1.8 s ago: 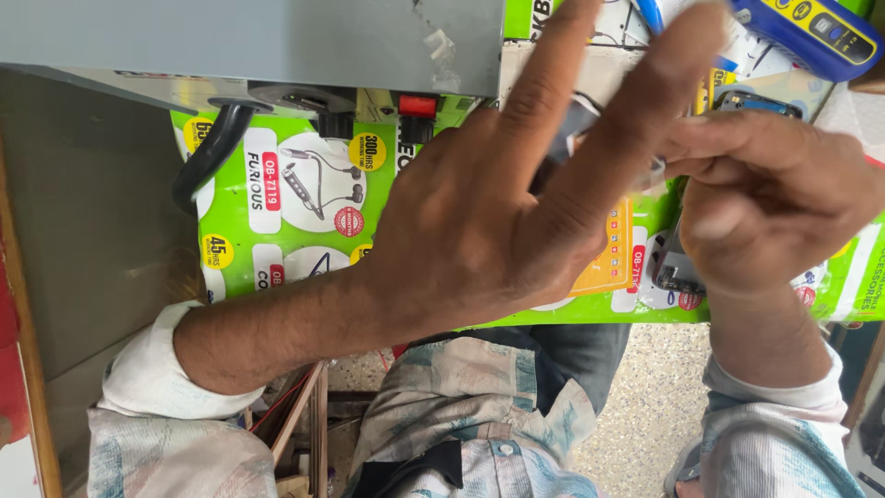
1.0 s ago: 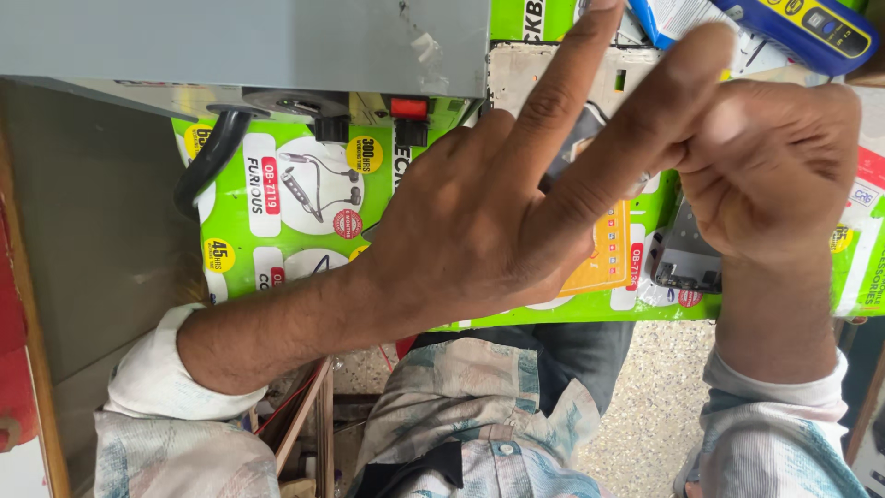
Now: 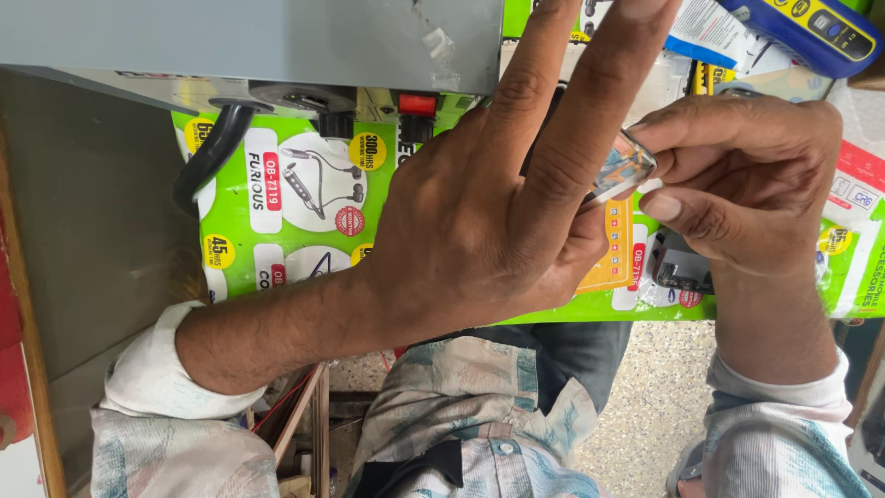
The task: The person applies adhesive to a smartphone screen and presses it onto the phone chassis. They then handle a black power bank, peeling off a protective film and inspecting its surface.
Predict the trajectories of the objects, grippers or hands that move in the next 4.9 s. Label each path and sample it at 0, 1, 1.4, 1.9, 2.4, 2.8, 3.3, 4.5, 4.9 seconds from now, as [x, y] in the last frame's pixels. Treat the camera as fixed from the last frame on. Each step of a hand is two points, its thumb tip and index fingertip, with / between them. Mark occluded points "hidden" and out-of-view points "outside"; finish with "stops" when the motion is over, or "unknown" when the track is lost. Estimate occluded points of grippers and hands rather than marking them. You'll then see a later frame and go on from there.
black HYPE Combo phone screen: [619, 166] [615, 159] [617, 161] [580, 146] [581, 151] [591, 166] [588, 165] [604, 191] [590, 171]
left hand: [513, 186]/[597, 93] [511, 180]/[596, 105] [515, 177]/[601, 111] [529, 178]/[621, 127] [546, 178]/[637, 128] [519, 174]/[640, 161] [535, 174]/[657, 152] [568, 204]/[686, 206] [518, 175]/[644, 170]
right hand: [653, 198]/[654, 128] [641, 177]/[648, 124] [638, 181]/[647, 122] [669, 161]/[658, 141] [657, 163]/[659, 140] [650, 170]/[654, 144] [650, 176]/[664, 136] [644, 169]/[659, 157] [631, 143]/[635, 148]

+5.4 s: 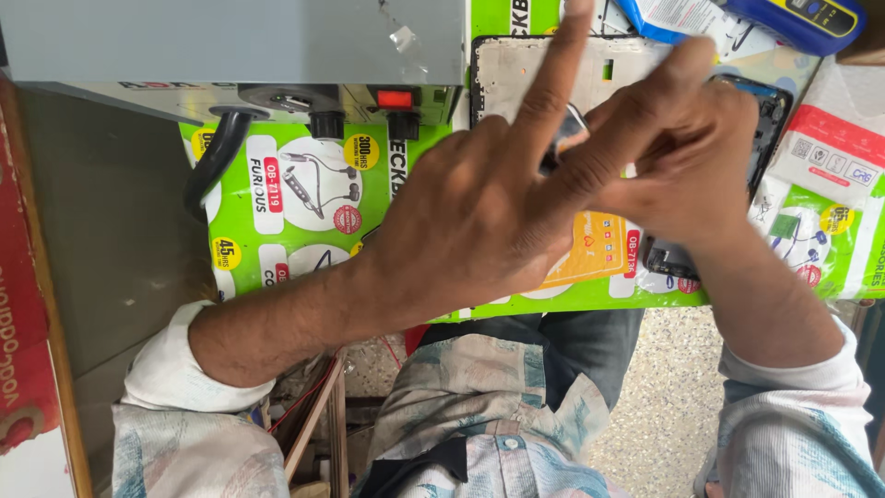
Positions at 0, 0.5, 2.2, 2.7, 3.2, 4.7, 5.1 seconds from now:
black HYPE Combo phone screen: [564, 136] [542, 122] outside hidden hidden [716, 76] [704, 87]
silver phone chassis with black rim: [581, 80] [581, 80] [574, 81] [581, 118] [618, 185] [574, 144] [587, 140]
left hand: [516, 176]/[599, 128] [513, 183]/[568, 105] [524, 151]/[563, 7] [544, 168]/[557, 27] [571, 247]/[487, 49] [560, 239]/[494, 34] [588, 227]/[526, 31]
right hand: [563, 176]/[591, 137] [589, 187]/[594, 107] [850, 160]/[796, 3] unknown

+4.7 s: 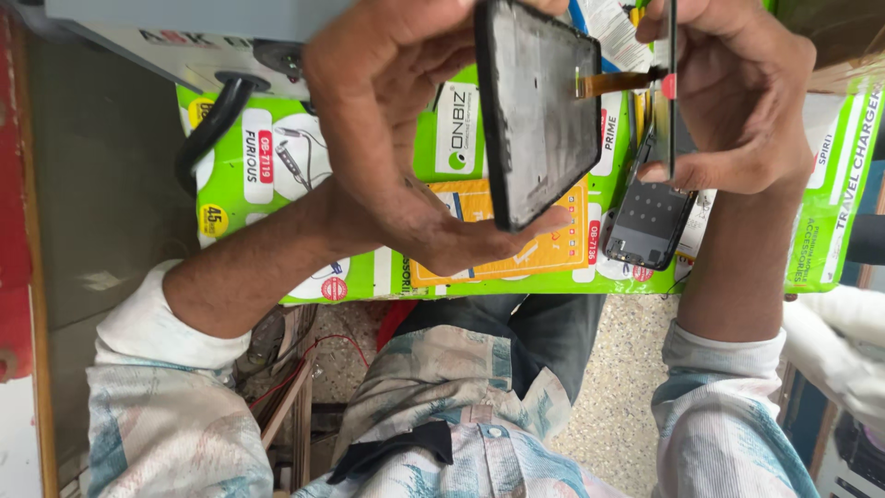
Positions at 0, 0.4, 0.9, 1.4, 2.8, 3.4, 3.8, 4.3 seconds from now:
black HYPE Combo phone screen: [668, 86] [657, 94] [636, 96] [646, 88] [608, 142] [597, 139] [591, 131] [583, 130]
silver phone chassis with black rim: [545, 111] [557, 109] [547, 107] [550, 124] [564, 143] [565, 144] [564, 133] [549, 129]
left hand: [532, 216]/[482, 17] [556, 206]/[508, 18] [541, 206]/outside [558, 223]/[476, 8] [553, 234]/[538, 65] [561, 227]/[541, 65] [550, 210]/[557, 41] [564, 237]/[539, 43]
right hand: [654, 181]/[671, 14] [646, 192]/[659, 19] [640, 191]/[648, 24] [651, 180]/[660, 14] [603, 219]/[642, 91] [595, 210]/[635, 92] [590, 209]/[625, 105] [583, 224]/[609, 115]

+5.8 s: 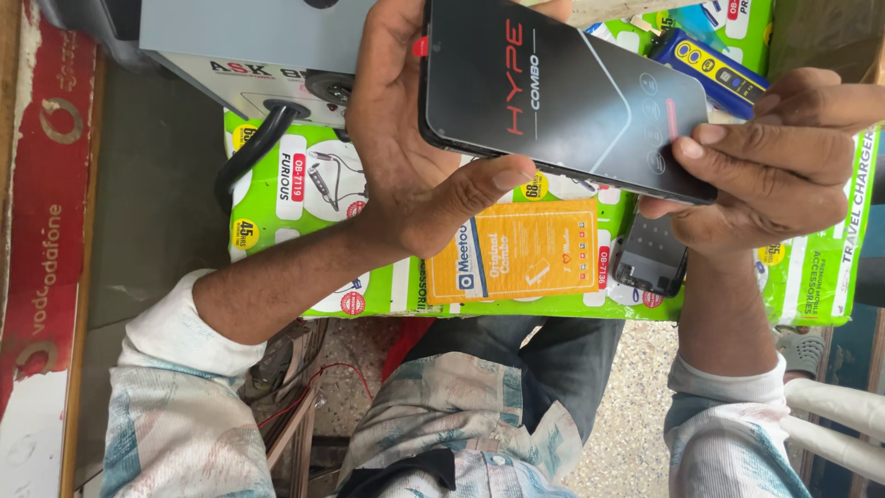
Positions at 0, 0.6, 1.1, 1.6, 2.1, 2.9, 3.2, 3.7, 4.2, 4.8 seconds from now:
black HYPE Combo phone screen: [570, 100] [573, 94] [583, 104] [589, 128] [597, 139] [597, 141] [593, 134] [601, 168] [597, 161] [591, 156]
left hand: [523, 169]/[460, 1] [531, 196]/[444, 13] [545, 214]/[451, 14] [569, 235]/[507, 48] [572, 235]/[513, 63] [574, 240]/[516, 70] [565, 239]/[518, 70] [575, 262]/[536, 100] [566, 248]/[540, 94] [561, 244]/[538, 75]
right hand: [633, 221]/[676, 158] [661, 168]/[658, 168] [614, 196]/[611, 184] [580, 211]/[608, 189] [574, 214]/[589, 188] [569, 208]/[593, 182] [565, 217]/[592, 179] [580, 223]/[718, 88] [567, 212]/[634, 83] [582, 220]/[638, 94]

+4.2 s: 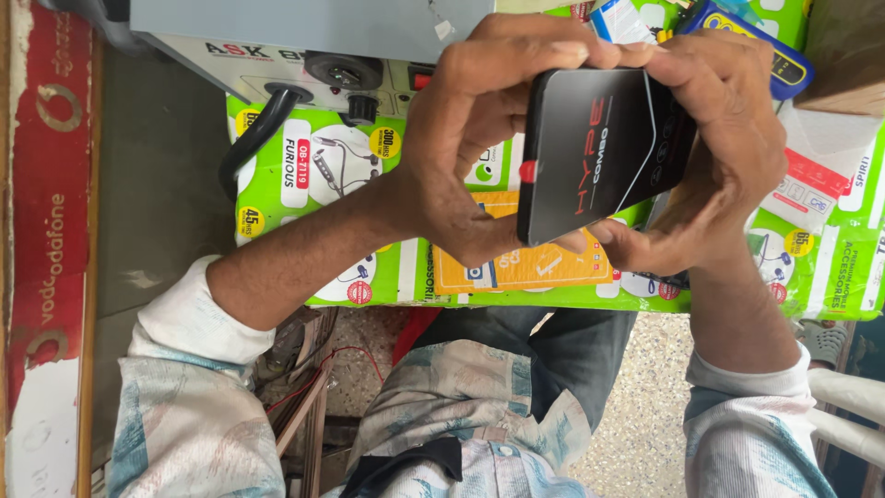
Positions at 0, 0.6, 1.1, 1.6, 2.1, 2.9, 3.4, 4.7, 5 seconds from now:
black HYPE Combo phone screen: [614, 147] [608, 141] [578, 187] [577, 176] [578, 177] [574, 187] [567, 199] [553, 203] [553, 206]
silver phone chassis with black rim: hidden hidden hidden hidden hidden [573, 180] [567, 191] [552, 187] [552, 193]
left hand: [579, 239]/[555, 74] [573, 234]/[553, 54] [546, 100]/[634, 122] [524, 77]/[630, 87] [537, 79]/[641, 83] [579, 112]/[654, 72] [599, 122]/[656, 107] [592, 143]/[618, 167] [581, 161]/[655, 135]
right hand: [581, 200]/[656, 61] [596, 208]/[661, 73] [681, 171]/[689, 45] [695, 187]/[689, 75] [678, 175]/[687, 85] [676, 154]/[681, 62] [643, 141]/[683, 104] [627, 150]/[677, 116] [639, 153]/[689, 124]

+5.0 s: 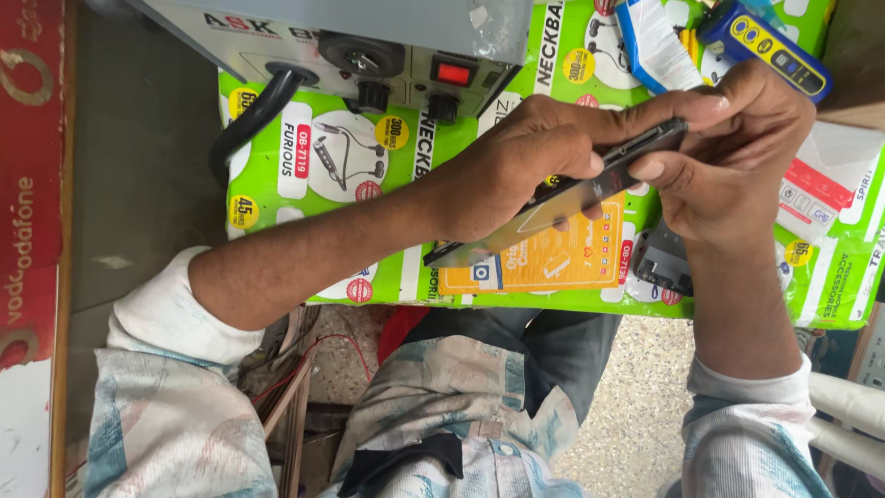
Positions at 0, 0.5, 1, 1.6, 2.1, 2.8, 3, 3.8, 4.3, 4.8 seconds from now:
black HYPE Combo phone screen: [560, 205] [566, 210] [561, 209] [596, 172] [668, 144] [632, 159] [630, 162] [612, 158] [606, 148] [676, 99]
silver phone chassis with black rim: [560, 191] [563, 188] [560, 181] [596, 171] [669, 141] [634, 144] [633, 143] [621, 116] [612, 102] [689, 45]
left hand: [596, 161]/[673, 138] [600, 152]/[651, 166] [607, 134]/[612, 188] [596, 104]/[629, 40] [588, 177]/[599, 96] [583, 156]/[573, 133] [584, 147]/[573, 127] [593, 123]/[576, 97] [576, 99]/[573, 47] [594, 105]/outside
right hand: [652, 154]/[703, 127] [647, 156]/[708, 143] [637, 155]/[699, 135] [683, 150]/[721, 115] [739, 158]/[807, 130] [713, 168]/[759, 156] [709, 179]/[742, 159] [659, 162]/[727, 113] [686, 147]/[736, 109] [794, 101]/[828, 67]

